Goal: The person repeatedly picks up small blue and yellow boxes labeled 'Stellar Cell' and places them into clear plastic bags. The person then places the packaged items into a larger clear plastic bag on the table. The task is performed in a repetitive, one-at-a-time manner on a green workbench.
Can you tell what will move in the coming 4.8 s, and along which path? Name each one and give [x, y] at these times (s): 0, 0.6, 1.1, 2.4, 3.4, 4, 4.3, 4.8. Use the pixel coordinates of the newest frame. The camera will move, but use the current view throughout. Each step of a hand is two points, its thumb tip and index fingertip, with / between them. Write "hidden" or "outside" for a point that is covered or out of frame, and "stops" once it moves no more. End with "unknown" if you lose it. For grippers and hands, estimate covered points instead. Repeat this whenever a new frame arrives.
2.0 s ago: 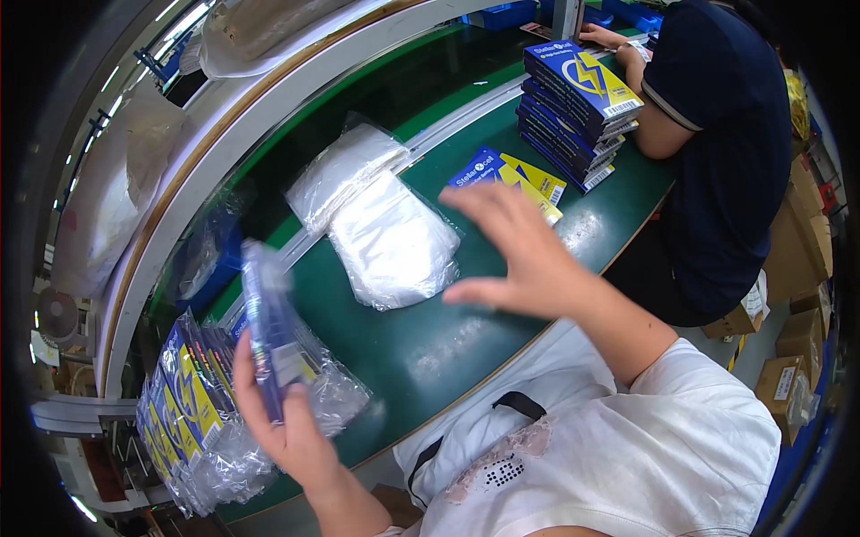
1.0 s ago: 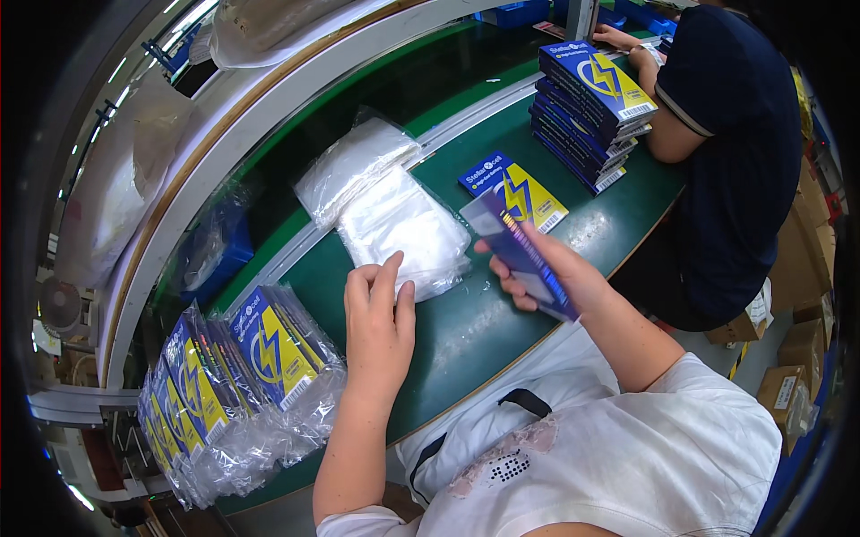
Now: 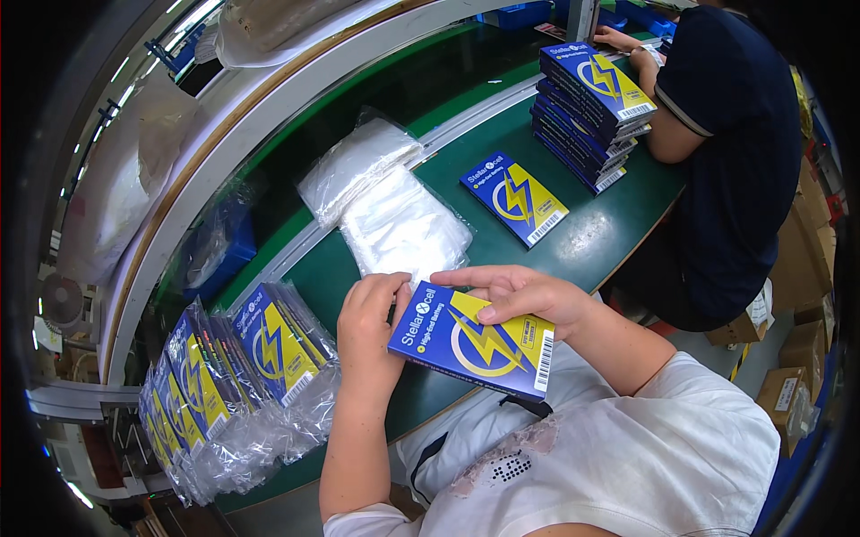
blue and yellow Stellar Cell box: [474, 340] [478, 314] [432, 305] [273, 340] [265, 345] stops
blue and yellow Stellar Cell box: [515, 199] [515, 199] [515, 199] [515, 199] [471, 325] [466, 296] [443, 277] [413, 284]
clear plastic bag: [406, 236] [404, 242] [398, 264] [284, 351] [271, 359] stops
clear plastic bag: hidden hidden hidden [405, 238] [405, 231] [399, 237] [405, 244] [380, 253]
left hand: [407, 292]/[404, 277] [395, 301]/[397, 289] [416, 306]/[416, 283] [316, 344]/[264, 320] [394, 283]/[395, 256] [387, 282]/[385, 270] [406, 294]/[402, 273] [380, 292]/[394, 269]
right hand: [480, 313]/[434, 285] [481, 300]/[453, 263] [455, 302]/[464, 314] [476, 244]/[476, 204] [472, 303]/[428, 277] [461, 280]/[440, 241] [449, 261]/[459, 256] [458, 340]/[430, 248]

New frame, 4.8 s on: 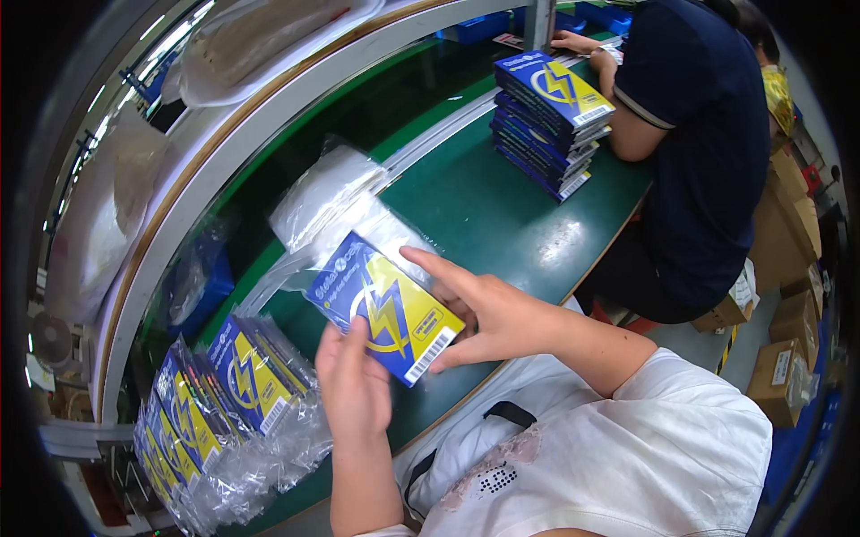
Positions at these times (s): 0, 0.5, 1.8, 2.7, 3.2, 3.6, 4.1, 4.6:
blue and yellow Stellar Cell box: [386, 307] [442, 297] [238, 376] [237, 377] [235, 378] [232, 382] [228, 387] [224, 391]
clear plastic bag: [352, 279] [436, 313] [249, 389] [250, 389] [248, 391] [245, 394] [240, 399] [235, 404]
stacks of bagged blue and yellow boxes: [222, 426] [222, 426] [222, 426] [219, 434] [218, 438] [216, 440] [213, 442] [211, 445]
left hand: [355, 318]/[366, 295] [389, 347]/[414, 315] [412, 369]/[369, 328] [362, 332]/[307, 333] [354, 338]/[305, 335] unknown
right hand: [434, 359]/[399, 271] [434, 411]/[411, 395] [556, 198]/[593, 158] [532, 214]/[561, 164] unknown

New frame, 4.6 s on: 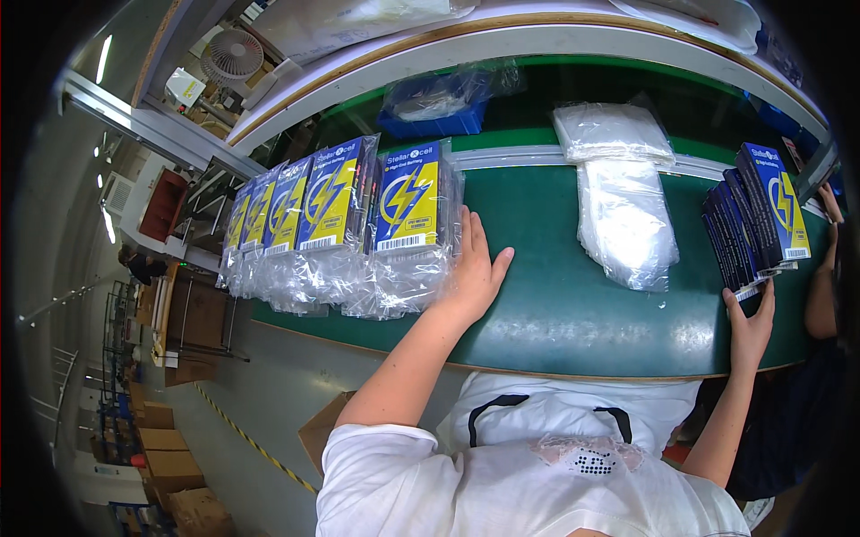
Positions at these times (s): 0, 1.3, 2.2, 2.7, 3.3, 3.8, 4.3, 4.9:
blue and yellow Stellar Cell box: [408, 197] [386, 194] [386, 194] [386, 194] [386, 194] [386, 194] [386, 194] hidden
blue and yellow Stellar Cell box: [777, 200] [770, 201] [729, 290] [628, 342] [640, 294] [604, 255] [618, 273] [390, 193]
clear plastic bag: [408, 216] [383, 210] [383, 210] [383, 210] [383, 210] [383, 210] [383, 210] hidden
clear plastic bag: [626, 223] [626, 223] [626, 212] [627, 219] [627, 225] [589, 223] [601, 285] [387, 207]
stacks of bagged blue and yellow boxes: [339, 232] [319, 231] stops
left hand: [508, 251]/[471, 216] [480, 257]/[450, 224] [598, 244]/[605, 215] [599, 272]/[604, 262] [590, 290]/[595, 270] [582, 257]/[595, 239] [560, 297]/[579, 249] [439, 225]/[430, 177]
right hand: [733, 291]/[769, 278] [739, 307]/[774, 287] [752, 251]/[698, 248] [636, 320]/[614, 283] [649, 283]/[653, 277] [609, 325]/[650, 235] [553, 385]/[528, 355] [778, 224]/[790, 207]

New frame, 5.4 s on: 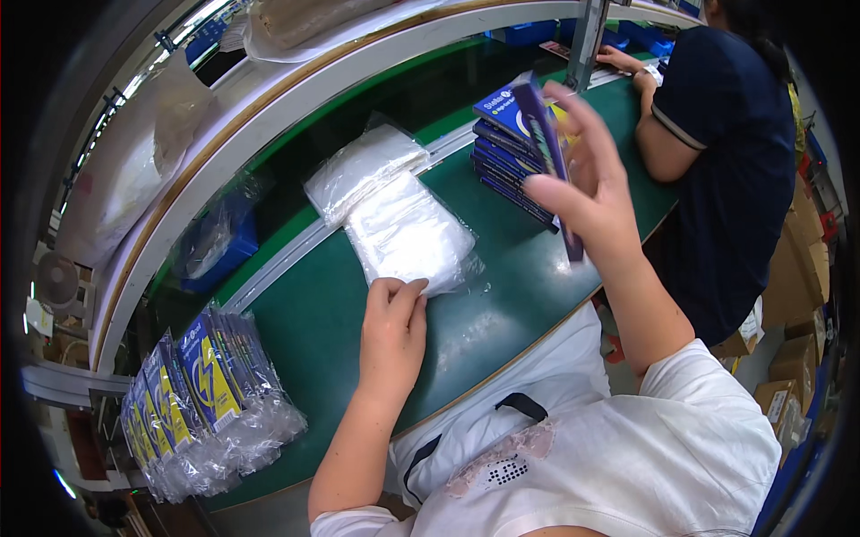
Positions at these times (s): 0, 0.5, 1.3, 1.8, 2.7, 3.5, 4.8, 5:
blue and yellow Stellar Cell box: [548, 164] [483, 335] [443, 323] [538, 282] [200, 353] [197, 369] stops
blue and yellow Stellar Cell box: [517, 115] [517, 115] [517, 115] [517, 115] [517, 115] [554, 188] [463, 295] [452, 277]
clear plastic bag: [410, 235] [412, 242] [418, 288] [518, 295] [206, 371] [204, 383] stops
left hand: [420, 302]/[423, 285] [421, 297]/[418, 289] [426, 314]/[419, 291] [446, 331]/[476, 311] [228, 361]/[190, 351] [409, 300]/[420, 275] [398, 288]/[397, 271] [417, 296]/[410, 278]
right hand: [539, 171]/[538, 95] [487, 314]/[460, 288] [461, 341]/[463, 311] [511, 313]/[503, 315] [534, 255]/[520, 239] [578, 173]/[536, 129] [461, 274]/[450, 256] [466, 265]/[479, 270]

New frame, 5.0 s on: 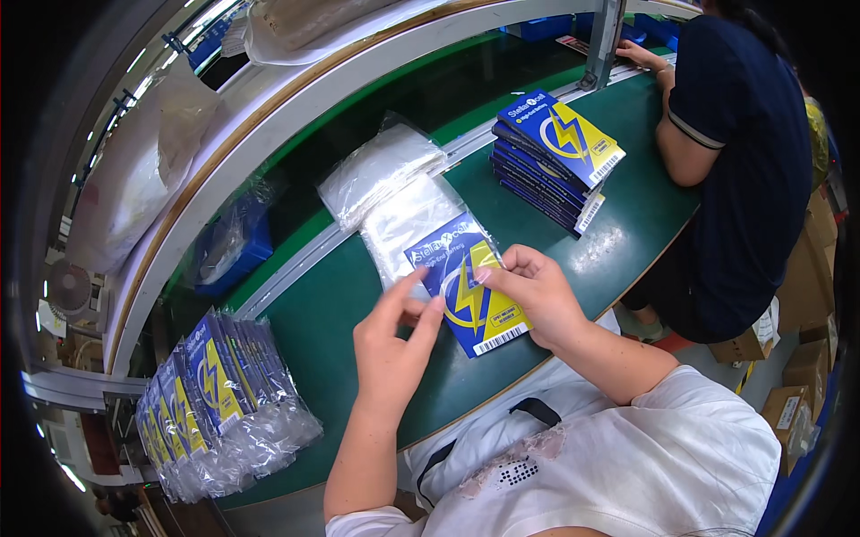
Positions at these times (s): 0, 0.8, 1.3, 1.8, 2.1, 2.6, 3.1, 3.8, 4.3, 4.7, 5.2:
blue and yellow Stellar Cell box: [469, 285] [502, 324] [202, 362] [201, 377] stops
blue and yellow Stellar Cell box: [563, 137] [563, 137] [563, 137] [563, 137] [563, 137] [562, 111] [567, 226] [489, 311] [466, 290] [443, 294] [448, 310]
clear plastic bag: [430, 244] [503, 334] [210, 372] [210, 390] stops
clear plastic bag: hidden [402, 264] [402, 264] [402, 264] [402, 264] [426, 235] [419, 241] [414, 244] [418, 250] [414, 272] [447, 327]
left hand: [434, 304]/[426, 285] [469, 319]/[501, 308] [225, 386]/[194, 360] [222, 360]/[198, 354] [247, 406]/[226, 387] [444, 298]/[451, 277] [421, 287]/[424, 267] [405, 279]/[405, 271] [423, 291]/[410, 274] [417, 304]/[433, 280] [430, 355]/[433, 315]
right hand: [483, 272]/[496, 277] [534, 317]/[518, 328] [474, 384]/[445, 356] [487, 341]/[467, 319] [524, 281]/[512, 260] [563, 135]/[568, 91] [573, 183]/[504, 215] [486, 292]/[460, 263] [482, 279]/[499, 280] [490, 358]/[469, 231] [458, 440]/[427, 421]

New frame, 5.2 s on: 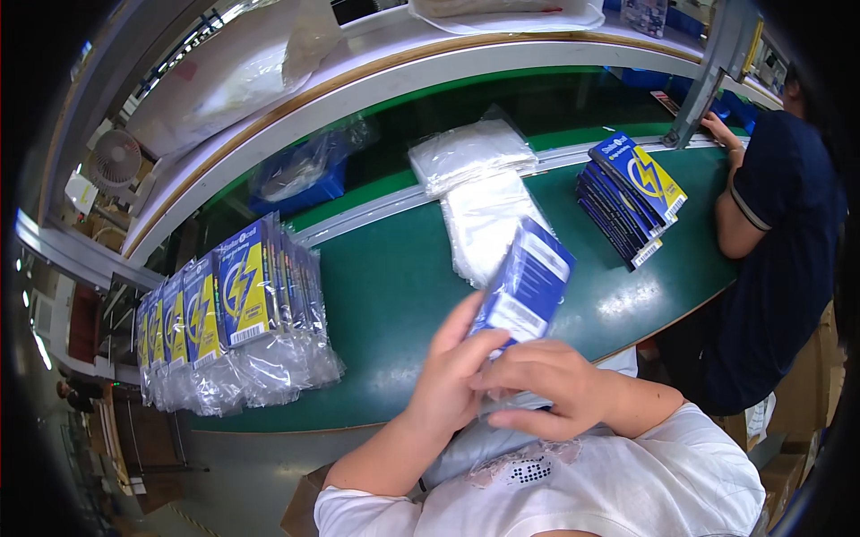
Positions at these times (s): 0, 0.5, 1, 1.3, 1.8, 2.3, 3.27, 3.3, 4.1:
blue and yellow Stellar Cell box: [524, 289] [227, 292] [242, 292] [252, 279] [250, 270] [242, 270] stops
blue and yellow Stellar Cell box: [640, 176] [640, 176] [640, 176] [640, 176] [640, 176] [640, 176] [594, 295] [572, 307] [528, 289]
clear plastic bag: [517, 303] [230, 309] [247, 309] [256, 296] [254, 286] [245, 285] stops
clear plastic bag: [490, 226] [490, 226] [490, 226] [490, 226] [490, 226] [490, 226] [507, 230] [507, 230] [509, 238]
left hand: [494, 324]/[502, 293] [267, 291]/[226, 267] [230, 365]/[191, 376] [226, 340]/[195, 353] [222, 328]/[191, 345] [432, 395]/[389, 354] [481, 259]/[490, 241] [483, 258]/[491, 241] [488, 283]/[498, 263]
right hand: [500, 409]/[482, 381] [505, 370]/[492, 349] [365, 301]/[379, 254] [289, 259]/[316, 271] [289, 254]/[279, 287] [425, 291]/[413, 307] [601, 261]/[566, 256] [580, 276]/[551, 268] [539, 272]/[539, 271]

